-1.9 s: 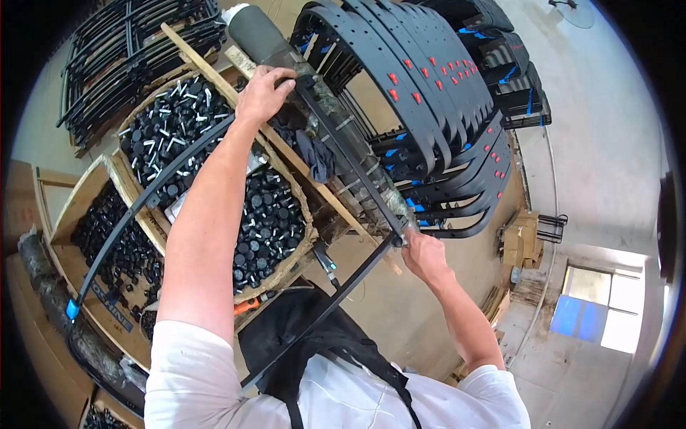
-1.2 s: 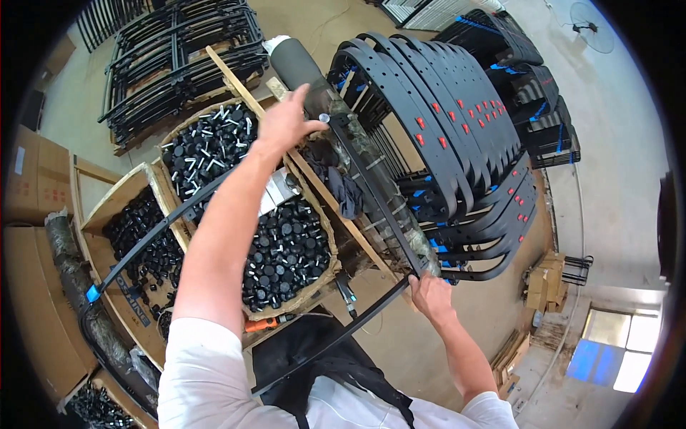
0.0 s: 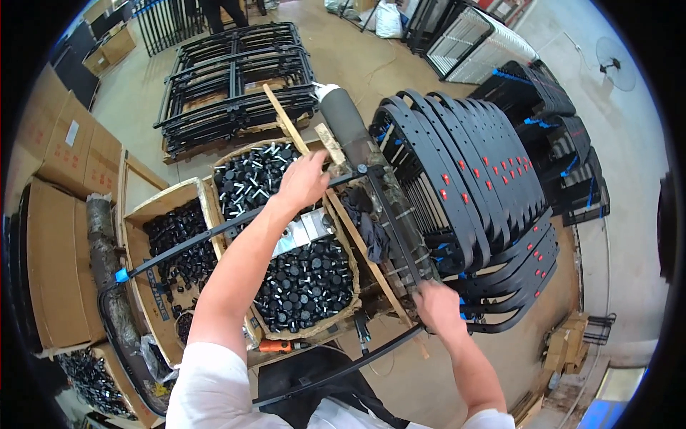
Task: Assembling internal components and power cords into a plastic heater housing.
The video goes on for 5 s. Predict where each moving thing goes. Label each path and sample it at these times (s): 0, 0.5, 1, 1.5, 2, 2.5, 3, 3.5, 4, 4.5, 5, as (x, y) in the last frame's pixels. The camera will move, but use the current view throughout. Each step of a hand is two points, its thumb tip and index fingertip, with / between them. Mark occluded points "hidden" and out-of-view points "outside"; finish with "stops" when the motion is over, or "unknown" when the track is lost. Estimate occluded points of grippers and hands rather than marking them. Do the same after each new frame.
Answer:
black U-shaped metal frame with blue tape: (238, 221) (250, 221) (255, 219) (258, 219) (250, 221) (248, 222) (246, 225) (225, 230) (224, 221) (217, 237) (217, 237)
left hand: (325, 174)/(327, 154) (247, 187)/(249, 186) (272, 196)/(270, 186) (277, 197)/(276, 183) (266, 184)/(269, 179) (266, 158)/(265, 165) (270, 204)/(265, 194) (264, 230)/(256, 225) (284, 303)/(276, 299) (292, 324)/(290, 323) (271, 382)/(278, 378)
right hand: (416, 294)/(423, 294) (378, 172)/(379, 173) (381, 172)/(381, 167) (364, 169)/(377, 162) (365, 168)/(375, 159) (365, 164)/(376, 159) (364, 168)/(374, 161) (362, 170)/(371, 156) (360, 157)/(368, 154) (298, 343)/(281, 330) (327, 358)/(321, 342)

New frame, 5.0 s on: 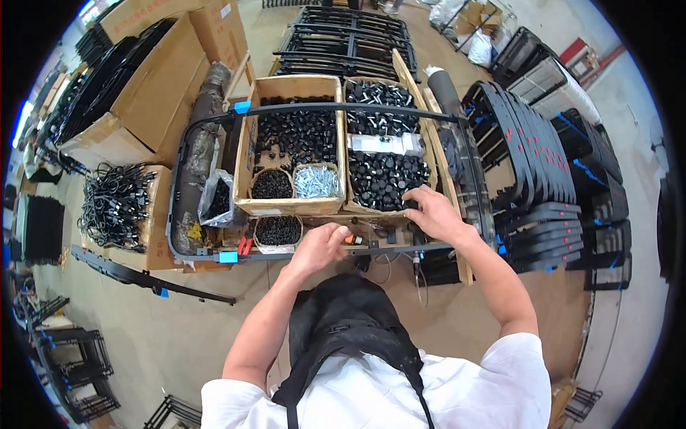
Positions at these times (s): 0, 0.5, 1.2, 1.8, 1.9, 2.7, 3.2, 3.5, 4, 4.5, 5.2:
black U-shaped metal frame with blue tape: (348, 106) (354, 108) (349, 106) (330, 109) (328, 109) (331, 109) (327, 109) (325, 110) (334, 109) stops
left hand: (345, 230)/(346, 238) (352, 238)/(357, 249) (362, 259)/(356, 257) (355, 272)/(362, 257) (358, 270)/(362, 259) (358, 260)/(361, 254) (360, 264)/(354, 246) (362, 265)/(365, 250) (359, 262)/(352, 245) (369, 256)/(364, 243) (357, 258)/(358, 245)
right hand: (410, 214)/(408, 200) (418, 227)/(419, 215) (374, 120)/(367, 112) (348, 102)/(338, 100) (344, 104)/(339, 100) (334, 100)/(349, 98) (330, 104)/(344, 96) (339, 109)/(348, 99) (363, 98)/(363, 96) (351, 98)/(349, 95) (354, 98)/(353, 95)

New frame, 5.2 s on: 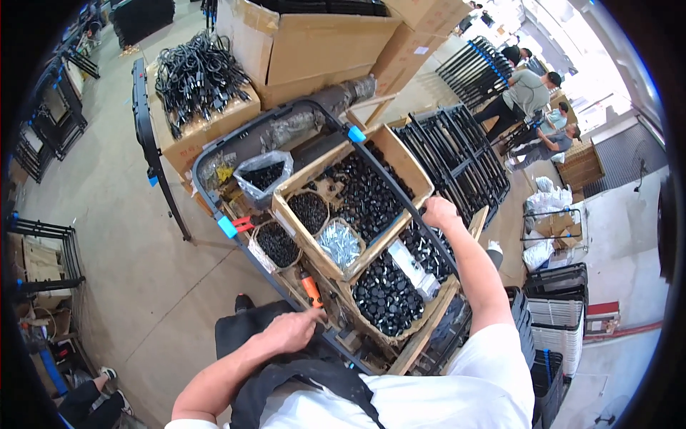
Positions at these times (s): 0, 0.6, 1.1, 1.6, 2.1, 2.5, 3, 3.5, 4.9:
black U-shaped metal frame with blue tape: (409, 207) (410, 205) (402, 196) (401, 200) (398, 196) (400, 195) (406, 204) (413, 208) (413, 205)
black power cord: hidden hidden hidden hidden (196, 61) (205, 55) outside hidden (178, 265)
left hand: (315, 328)/(324, 320) (321, 334)/(326, 327) (323, 325)/(318, 312) (237, 186)/(237, 174) (200, 45)/(198, 51) (211, 41)/(204, 44) outside unknown
right hand: (429, 214)/(430, 210) (430, 213)/(431, 213) (416, 207)/(422, 201) (356, 272)/(360, 265) (328, 333)/(344, 340) (328, 345)/(342, 350) (338, 343)/(346, 346) (342, 344)/(350, 343) (314, 259)/(294, 246)

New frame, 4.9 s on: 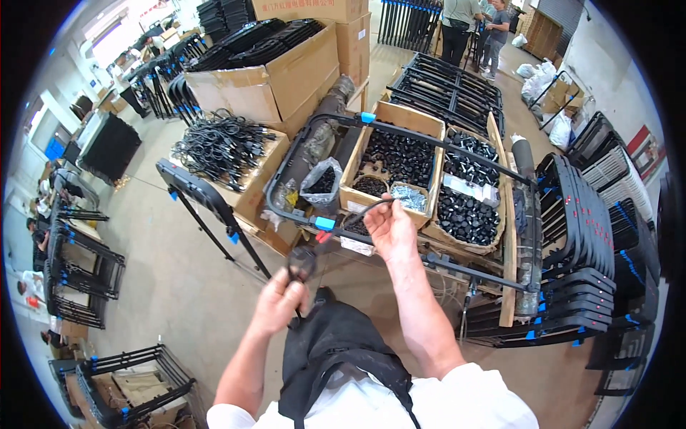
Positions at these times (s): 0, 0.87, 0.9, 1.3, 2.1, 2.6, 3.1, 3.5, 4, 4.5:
black power cord: (304, 261) (321, 275) (321, 275) (308, 292) (297, 269) (297, 263) (297, 262) (297, 258) (294, 262) (299, 255)
left hand: (299, 288)/(303, 281) (284, 270)/(291, 263) (283, 272)/(286, 262) (278, 269)/(283, 261) (289, 235)/(294, 244) (292, 234)/(294, 244) (291, 234)/(296, 240) (290, 233)/(296, 241) (291, 232)/(298, 240) (279, 241)/(282, 245)
right hand: (398, 200)/(380, 198) (330, 279)/(328, 293) (330, 280)/(329, 294) (319, 295)/(325, 301) (301, 272)/(307, 282) (303, 269)/(307, 279) (304, 268)/(307, 280) (304, 266)/(305, 277) (301, 266)/(302, 278) (300, 259)/(296, 269)

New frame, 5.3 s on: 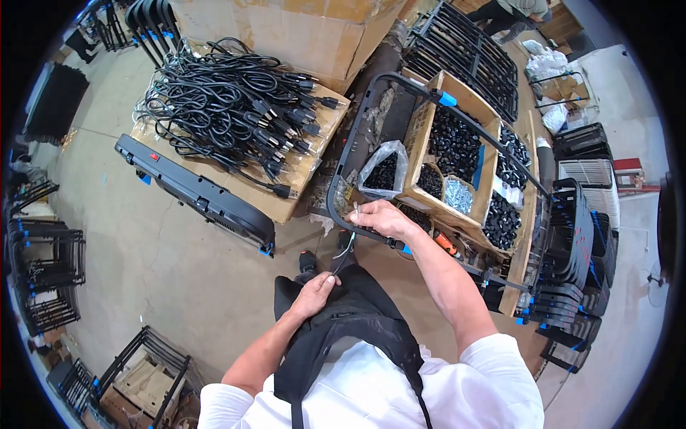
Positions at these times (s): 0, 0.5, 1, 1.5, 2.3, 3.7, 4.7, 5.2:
black power cord: (337, 270) (344, 244) (348, 215) (346, 216) (348, 220) (349, 224) (350, 233) (333, 246)
small black strain-relief clip: hidden hidden hidden hidden hidden (388, 217) (351, 237) (348, 239)
left hand: (333, 279)/(337, 284) (337, 260)/(340, 259) (343, 247)/(345, 247) (344, 244)/(349, 245) (345, 238)/(348, 242) (349, 237)/(352, 238) (346, 239)/(347, 243) (338, 250)/(338, 243)
right hand: (353, 218)/(356, 225) (394, 160)/(384, 167) (355, 176)/(354, 180) (349, 174)/(350, 174) (387, 173)/(382, 173) (391, 219)/(387, 223) (354, 237)/(349, 231) (347, 244)/(342, 238)

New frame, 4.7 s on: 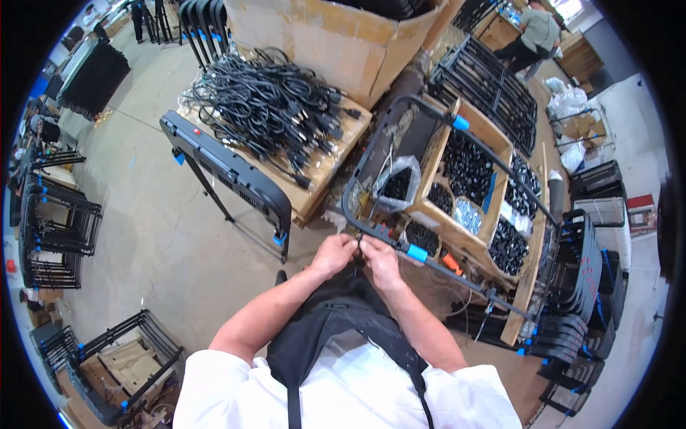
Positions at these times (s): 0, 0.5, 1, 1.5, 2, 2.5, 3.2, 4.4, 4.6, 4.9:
black power cord: (359, 240) (342, 251) (348, 246) (348, 246) (347, 245) (350, 248) (354, 248) (350, 240) (353, 238) (356, 228)
red-handled pliers: (392, 236) (392, 236) (392, 236) (392, 236) (392, 236) (392, 236) (376, 274) (357, 270) (358, 274) (353, 270)
small black strain-relief clip: (359, 245) (356, 245) (353, 246) (350, 246) (350, 245) (343, 253) (350, 254) hidden hidden hidden
left hand: (355, 245)/(355, 251) (346, 255)/(347, 250) (344, 252)/(346, 251) (347, 249)/(349, 254) (348, 248)/(349, 253) (342, 256)/(343, 259) (351, 255)/(354, 258) (347, 251)/(346, 251) (346, 248)/(348, 245) (348, 237)/(350, 239)
right hand: (362, 244)/(358, 239) (355, 251)/(351, 244) (356, 247)/(355, 241) (357, 246)/(350, 241) (357, 244)/(355, 242) (359, 274)/(364, 261) (367, 279)/(366, 285) (358, 293)/(371, 262) (354, 296)/(374, 263) (349, 290)/(374, 262)

